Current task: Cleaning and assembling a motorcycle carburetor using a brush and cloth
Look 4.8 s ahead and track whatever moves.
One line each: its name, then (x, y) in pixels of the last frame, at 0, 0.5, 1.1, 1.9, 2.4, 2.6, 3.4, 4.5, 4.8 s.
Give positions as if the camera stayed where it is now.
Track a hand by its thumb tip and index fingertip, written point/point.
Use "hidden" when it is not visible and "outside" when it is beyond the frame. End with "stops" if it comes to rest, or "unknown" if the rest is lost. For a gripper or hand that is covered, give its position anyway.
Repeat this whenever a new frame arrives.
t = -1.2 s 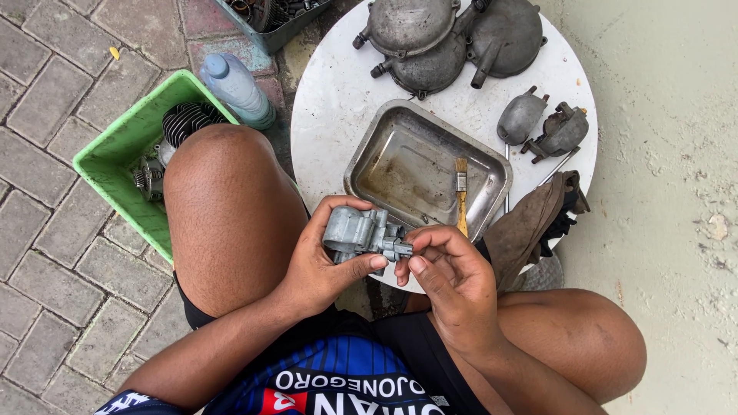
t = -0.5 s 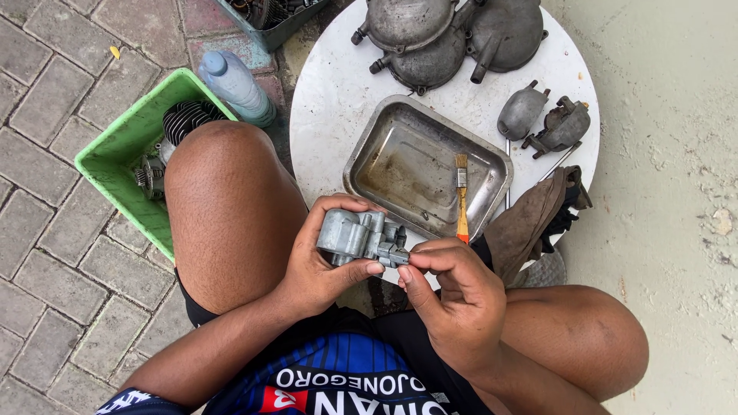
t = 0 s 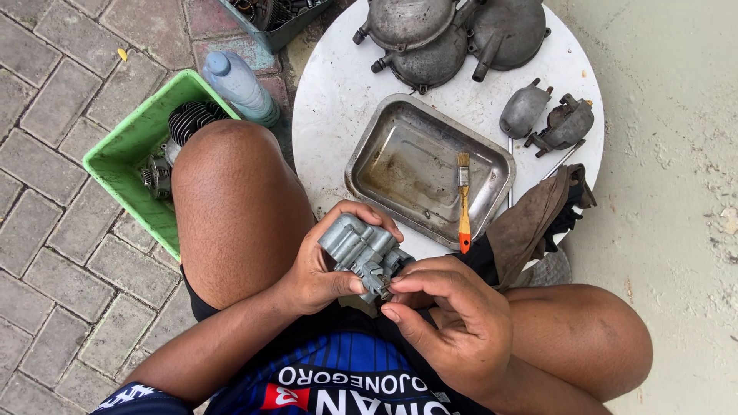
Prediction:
gray metal carburetor body: (363, 255) (370, 254) (357, 267) (351, 237) (351, 258) (355, 266) (367, 252) (372, 263) (370, 262)
small coil spring: (389, 285) (387, 289) (382, 300) hidden hidden hidden hidden hidden hidden
small metal adjustment screw: hidden hidden hidden hidden hidden hidden (401, 273) (415, 282) (413, 280)
left hand: (363, 287)/(376, 225) (366, 285)/(384, 227) (362, 297)/(366, 239) (356, 256)/(359, 211) (349, 292)/(365, 224) (355, 301)/(369, 232) (375, 277)/(371, 227) (391, 287)/(370, 239) (390, 284)/(368, 239)
right hand: (384, 305)/(398, 286) (386, 300)/(397, 286) (368, 314)/(392, 304) (435, 199)/(440, 197) (426, 212)/(429, 202) (431, 208)/(429, 198) (403, 280)/(407, 270) (406, 287)/(417, 287) (407, 293)/(415, 274)

